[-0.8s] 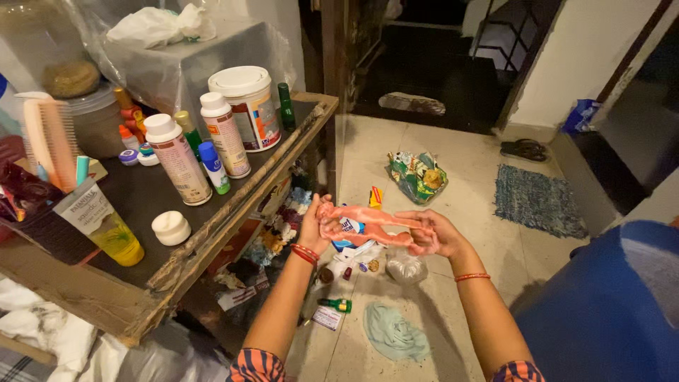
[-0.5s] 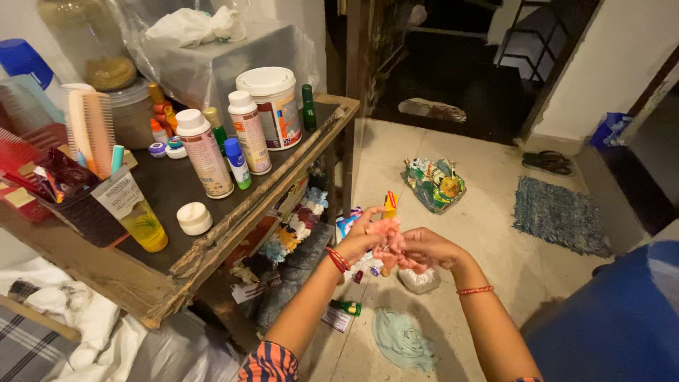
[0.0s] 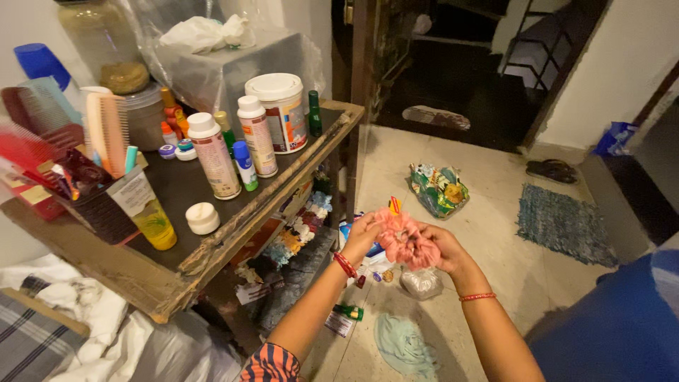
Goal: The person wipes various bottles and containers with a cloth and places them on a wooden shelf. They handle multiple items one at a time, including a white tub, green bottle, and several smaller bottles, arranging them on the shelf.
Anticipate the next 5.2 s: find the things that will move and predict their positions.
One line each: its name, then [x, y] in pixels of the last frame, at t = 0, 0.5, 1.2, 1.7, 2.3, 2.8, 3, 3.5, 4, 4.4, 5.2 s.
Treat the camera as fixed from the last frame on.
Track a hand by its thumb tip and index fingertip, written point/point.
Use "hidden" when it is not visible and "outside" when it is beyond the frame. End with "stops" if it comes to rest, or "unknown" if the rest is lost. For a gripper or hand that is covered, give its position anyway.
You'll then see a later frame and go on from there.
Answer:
pink ruffled fabric scrunchie: [406, 241] [405, 239] [404, 239] [412, 224] [416, 226] [412, 220] [416, 225] [413, 225] [394, 230] [413, 215] outside
left hand: [385, 225]/[389, 216] [383, 223]/[384, 212] [387, 218]/[382, 207] [416, 252]/[400, 250] [418, 257]/[404, 246] [408, 236]/[406, 227] [401, 225]/[409, 223] [408, 238]/[403, 227] [401, 242]/[394, 236] [410, 232]/[411, 220] outside
right hand: [420, 232]/[405, 229] [406, 225]/[390, 232] [405, 233]/[398, 210] [417, 213]/[412, 202] [417, 209]/[409, 198] [416, 213]/[405, 211] [421, 206]/[412, 202] [418, 215]/[411, 207] [411, 222]/[402, 226] [429, 204]/[420, 203] [387, 170]/[387, 159]

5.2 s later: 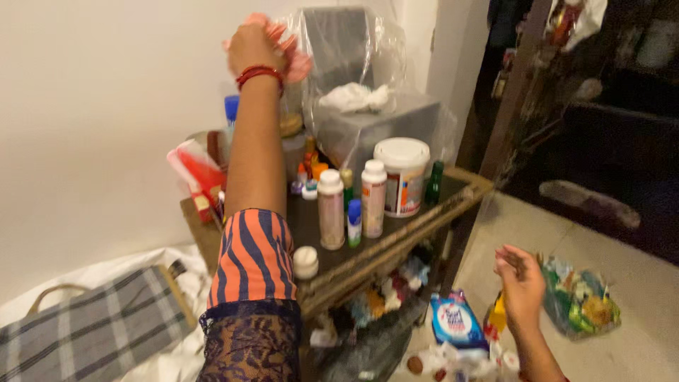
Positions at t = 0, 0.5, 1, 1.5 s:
pink ruffled fabric scrunchie: [276, 51] [290, 64] [291, 80] [299, 75]
left hand: [273, 28]/[279, 28] [297, 54]/[292, 55] [312, 69]/[302, 65] [316, 78]/[302, 67]
right hand: [502, 261]/[505, 249] [400, 166]/[401, 149] stops

